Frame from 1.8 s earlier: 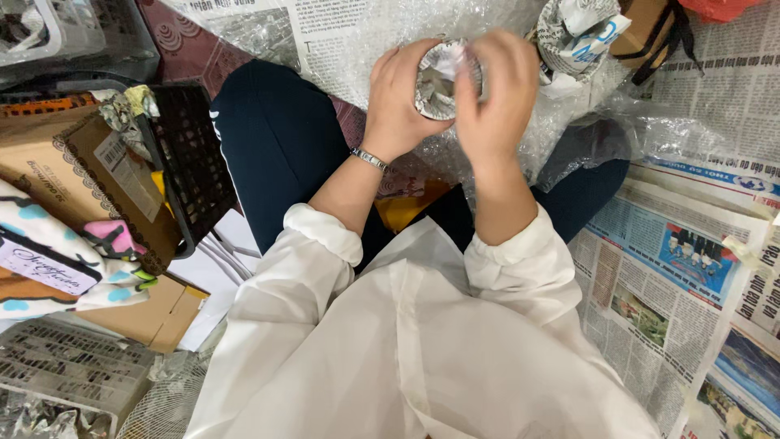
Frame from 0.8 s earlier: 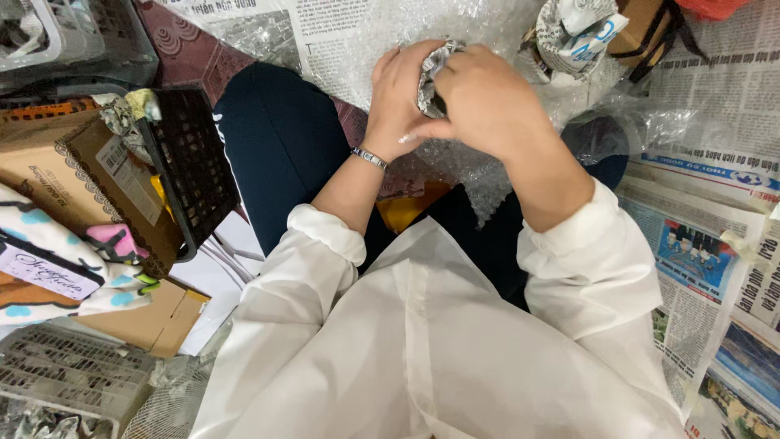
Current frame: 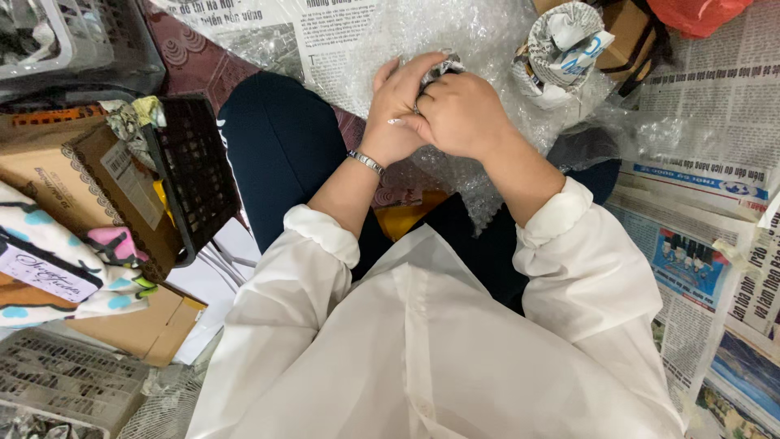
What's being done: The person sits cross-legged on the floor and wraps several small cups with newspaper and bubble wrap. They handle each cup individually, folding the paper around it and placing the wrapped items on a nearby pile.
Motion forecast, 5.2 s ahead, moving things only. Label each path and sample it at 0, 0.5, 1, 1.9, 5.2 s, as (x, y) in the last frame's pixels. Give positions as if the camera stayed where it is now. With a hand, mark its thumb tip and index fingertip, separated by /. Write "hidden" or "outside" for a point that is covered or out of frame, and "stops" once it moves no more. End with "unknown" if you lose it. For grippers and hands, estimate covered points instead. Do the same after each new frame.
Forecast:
newspaper-wrapped cup: (439, 77) (440, 72) (442, 98) (368, 20) outside
left hand: (446, 117)/(442, 57) (447, 109)/(441, 58) (450, 112)/(428, 42) (307, 43)/(333, 18) unknown
right hand: (402, 123)/(433, 114) (389, 111)/(426, 102) (410, 148)/(432, 56) (360, 42)/outside (397, 99)/(402, 64)

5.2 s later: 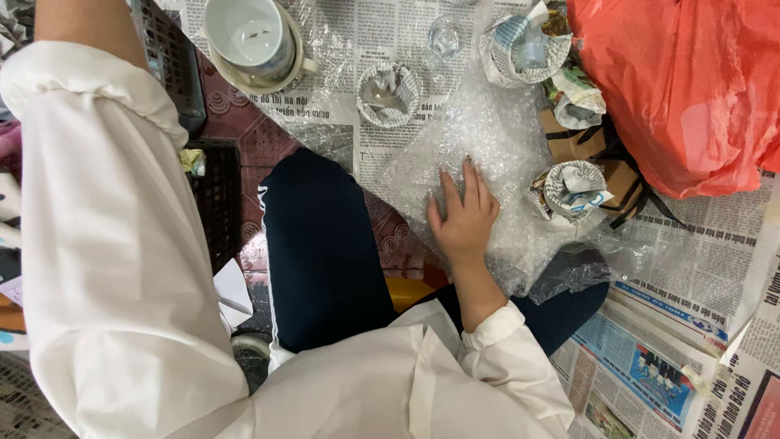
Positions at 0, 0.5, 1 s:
right hand: (433, 197)/(444, 171) (434, 197)/(445, 172) (446, 236)/(487, 206)

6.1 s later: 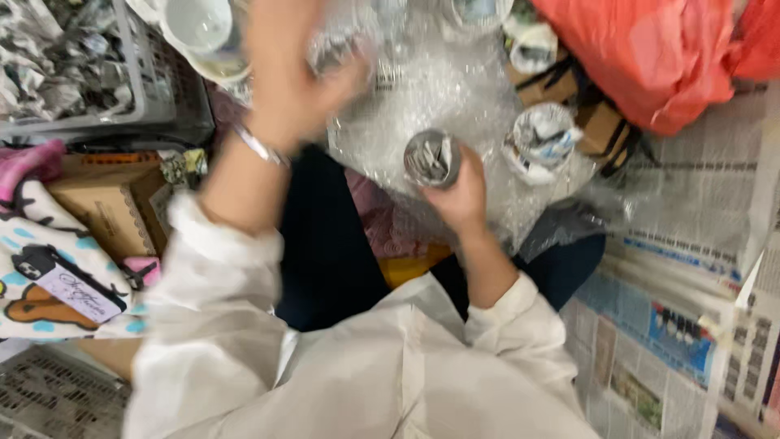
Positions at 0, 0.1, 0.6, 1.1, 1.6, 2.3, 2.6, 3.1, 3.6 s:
clear drinking glass: (433, 160) (424, 164) (414, 175) (447, 128) (453, 114) (453, 114) (453, 114) (453, 114) hidden
newspaper sheet with blue lettering: (430, 159) (423, 165) (405, 174) (368, 120) (395, 134) (427, 145) (449, 134) (464, 179) (427, 199)
right hand: (414, 184)/(438, 141) (425, 188)/(445, 138) (419, 198)/(429, 149) (428, 166)/(480, 127) (413, 177)/(436, 155) (437, 170)/(445, 138) (486, 160)/(502, 143) (518, 160)/(499, 158) (527, 203)/(511, 204)

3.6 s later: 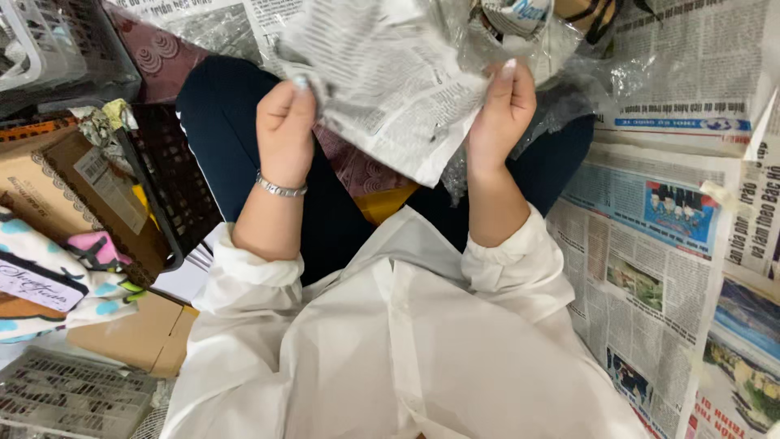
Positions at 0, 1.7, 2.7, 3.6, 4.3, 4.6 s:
clear drinking glass: hidden hidden (590, 229) (571, 231) (628, 310) (571, 275)
newspaper sheet with blue lettering: (390, 85) (277, 155) (540, 171) (507, 192) (513, 196) (522, 193)
left hand: (311, 90)/(327, 95) (186, 209)/(206, 162) (489, 134)/(485, 106) (462, 258)/(501, 227) (557, 160)/(568, 145) (496, 230)/(527, 202)

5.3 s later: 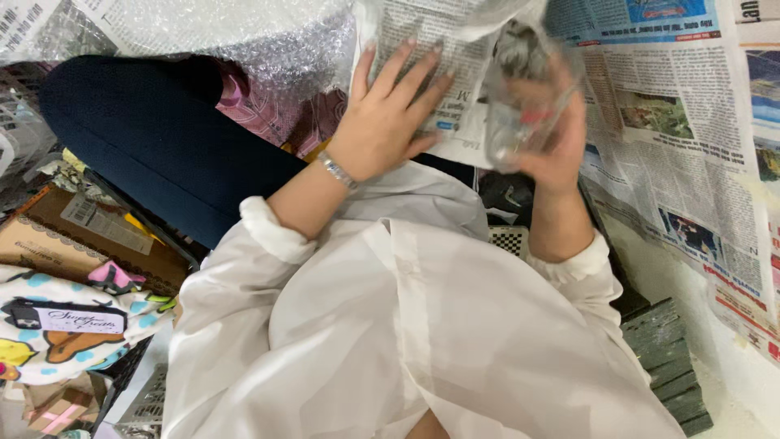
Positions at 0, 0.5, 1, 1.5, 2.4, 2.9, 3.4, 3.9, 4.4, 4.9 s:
clear drinking glass: (526, 112) (439, 112) (430, 115) hidden hidden hidden hidden hidden hidden hidden
newspaper sheet with blue lettering: (451, 73) (425, 67) (422, 69) (477, 54) (433, 80) (449, 80) (431, 23) (374, 28) (413, 23) (393, 25)
left hand: (438, 138)/(454, 77) (402, 151)/(419, 148) (416, 138)/(432, 120) (437, 63)/(442, 35) (441, 138)/(433, 99) (424, 115)/(425, 55) unknown
right hand: (497, 158)/(550, 59) (453, 152)/(459, 80) (433, 160)/(439, 80) (445, 155)/(444, 122) (450, 162)/(436, 97) (449, 140)/(461, 90) (449, 90)/outside (386, 82)/(417, 1) (402, 57)/(399, 24) (392, 65)/(356, 58)

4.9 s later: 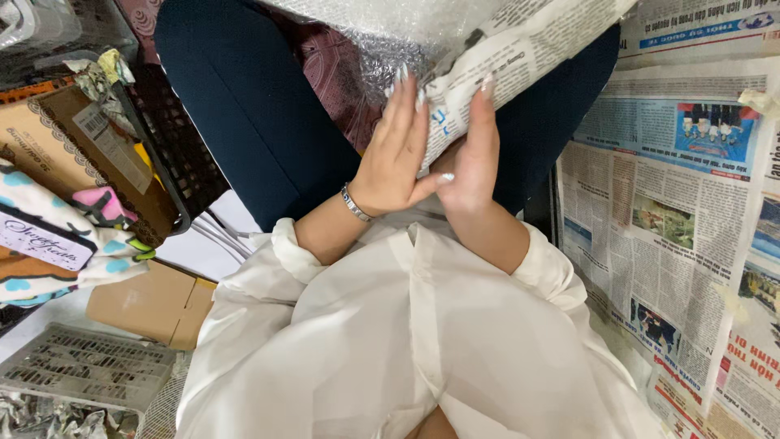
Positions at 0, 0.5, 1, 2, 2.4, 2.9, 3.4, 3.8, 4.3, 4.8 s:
newspaper sheet with blue lettering: (506, 61) (495, 79) (456, 74) (376, 133) (384, 114) (391, 109) (410, 103) (409, 106) (416, 103) (414, 110)
left hand: (452, 176)/(422, 97) (409, 120)/(401, 55) (385, 113)/(388, 60) (429, 148)/(413, 88) (417, 138)/(394, 92) (420, 143)/(398, 97) (420, 127)/(390, 78) (416, 118)/(396, 80) (415, 120)/(403, 84) (418, 127)/(405, 88)
right hand: (492, 93)/(455, 76) (416, 144)/(421, 108) (404, 147)/(436, 89) (395, 153)/(434, 88) (424, 161)/(435, 127) (397, 157)/(407, 139) (391, 172)/(396, 161) (402, 125)/(419, 111) (384, 133)/(409, 131) (388, 141)/(408, 129)

